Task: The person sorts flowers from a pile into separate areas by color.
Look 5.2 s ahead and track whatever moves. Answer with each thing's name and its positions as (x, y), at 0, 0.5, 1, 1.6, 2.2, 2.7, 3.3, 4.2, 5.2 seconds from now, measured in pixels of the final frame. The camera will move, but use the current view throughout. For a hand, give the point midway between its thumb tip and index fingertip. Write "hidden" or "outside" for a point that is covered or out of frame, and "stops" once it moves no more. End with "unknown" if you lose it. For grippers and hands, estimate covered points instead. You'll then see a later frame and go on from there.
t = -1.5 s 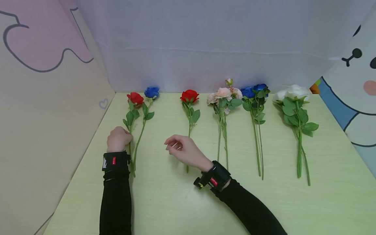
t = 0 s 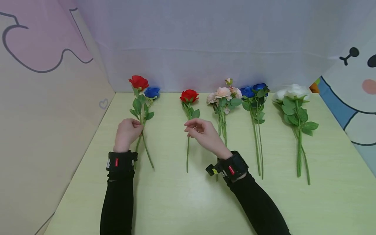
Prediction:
red rose: (140, 110) (156, 112) (172, 116) (179, 118) (177, 121) stops
left hand: (141, 126) (159, 128) (174, 132) (183, 134) (181, 136) (189, 140) (187, 139) (186, 137) (163, 124)
right hand: (186, 128) (189, 126) (190, 125) (190, 125) (191, 125) (192, 125) (192, 125) (194, 124) (190, 127)

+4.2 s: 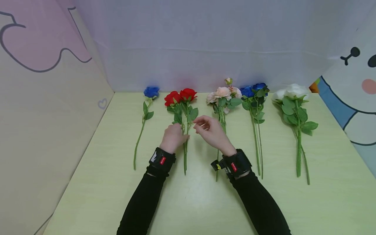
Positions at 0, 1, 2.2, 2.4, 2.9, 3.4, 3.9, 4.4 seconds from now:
left hand: (185, 137) (162, 124) (138, 130) (138, 131) (139, 135) stops
right hand: (193, 125) (190, 127) (162, 150) (161, 152) (161, 152) (163, 151) stops

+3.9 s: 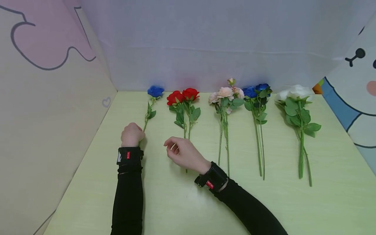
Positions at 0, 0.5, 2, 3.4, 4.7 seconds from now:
blue rose: (147, 120) (146, 119) (152, 101) (208, 114) (225, 111)
left hand: (141, 135) (139, 133) (146, 113) (204, 127) (199, 124)
right hand: (166, 149) (166, 147) (183, 128) (204, 115) (220, 116)

